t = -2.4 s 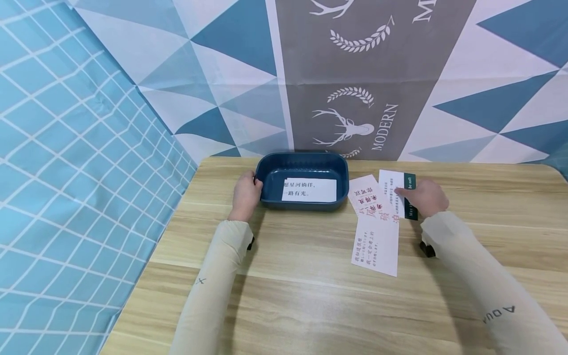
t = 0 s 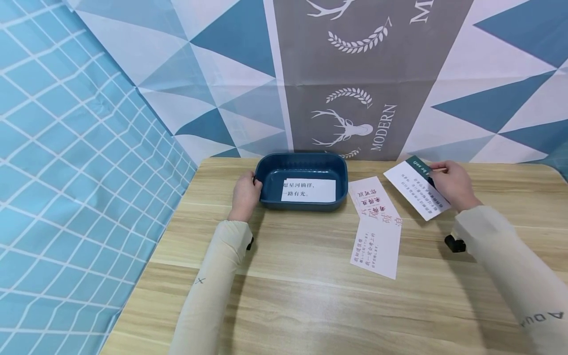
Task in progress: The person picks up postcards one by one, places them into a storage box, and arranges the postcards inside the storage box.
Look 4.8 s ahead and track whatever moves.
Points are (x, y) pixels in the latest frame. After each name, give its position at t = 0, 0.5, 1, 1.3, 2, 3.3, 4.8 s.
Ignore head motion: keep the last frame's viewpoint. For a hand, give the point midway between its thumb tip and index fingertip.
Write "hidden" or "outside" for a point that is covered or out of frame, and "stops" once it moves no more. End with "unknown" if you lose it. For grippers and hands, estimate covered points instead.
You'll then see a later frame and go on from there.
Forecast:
white postcard with a dark green band: (418, 187) (410, 190) (402, 190) (394, 190) (377, 188) (350, 183) (327, 178)
right hand: (431, 169) (415, 168) (401, 167) (391, 168) (370, 166) (340, 161) (314, 157)

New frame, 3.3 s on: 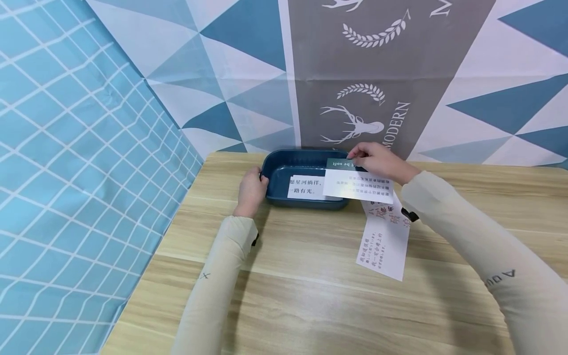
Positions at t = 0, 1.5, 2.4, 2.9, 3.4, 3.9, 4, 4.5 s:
white postcard with a dark green band: (359, 181) (335, 176) (320, 175) (318, 178) (317, 182) (316, 184) stops
right hand: (349, 159) (323, 154) (309, 155) (307, 158) (307, 161) (306, 165) stops

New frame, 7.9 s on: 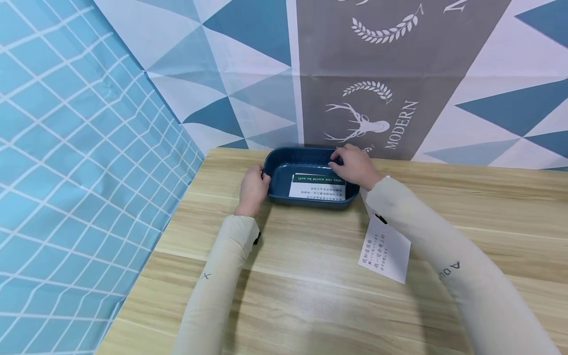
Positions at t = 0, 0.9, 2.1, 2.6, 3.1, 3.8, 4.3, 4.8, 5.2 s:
white postcard with large red characters: (367, 201) (367, 201) (367, 201) (389, 202) (389, 202) (390, 202) (390, 198) (393, 194) (400, 187)
right hand: (328, 162) (360, 155) (387, 180) (388, 192) (385, 193) (385, 194) (388, 185) (397, 177) (409, 166)

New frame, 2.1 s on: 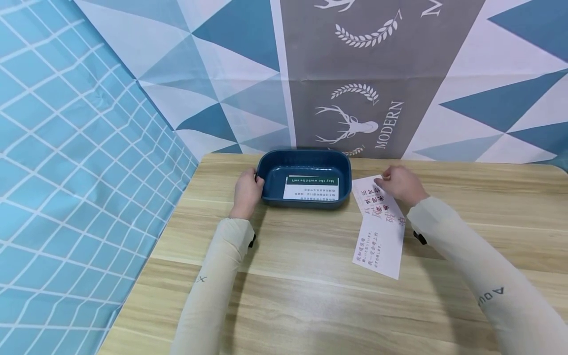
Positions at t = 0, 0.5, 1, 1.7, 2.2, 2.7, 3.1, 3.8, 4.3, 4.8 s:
white postcard with large red characters: (375, 199) (376, 199) (376, 200) (377, 200) (379, 196) (381, 192) (388, 185) (397, 175) (394, 177) (384, 178)
right hand: (378, 179) (379, 191) (376, 192) (376, 193) (379, 184) (388, 175) (398, 164) (402, 149) (385, 150) (371, 153)

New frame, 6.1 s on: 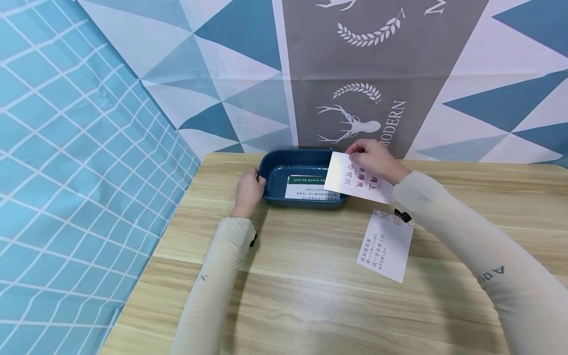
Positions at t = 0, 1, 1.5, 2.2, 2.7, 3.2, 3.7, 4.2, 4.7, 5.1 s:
white postcard with large red characters: (359, 178) (340, 178) (330, 177) (317, 176) (313, 178) (312, 183) (311, 186) stops
right hand: (346, 154) (326, 156) (317, 155) (303, 153) (300, 157) (299, 164) (297, 170) (297, 172) (298, 174) (299, 176)

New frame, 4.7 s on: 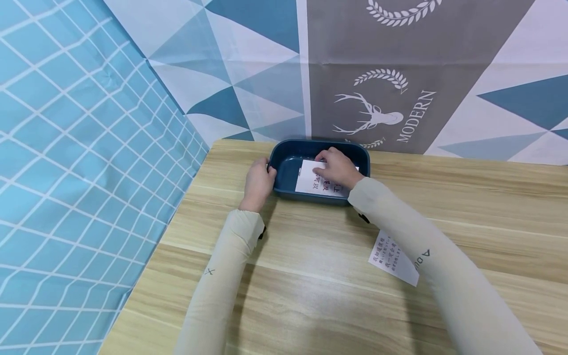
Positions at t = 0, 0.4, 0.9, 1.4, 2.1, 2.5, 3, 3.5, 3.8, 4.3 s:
right hand: (311, 165) (312, 168) (314, 170) (317, 169) (329, 161) (348, 161) (375, 171) (394, 196) (401, 206) (403, 221)

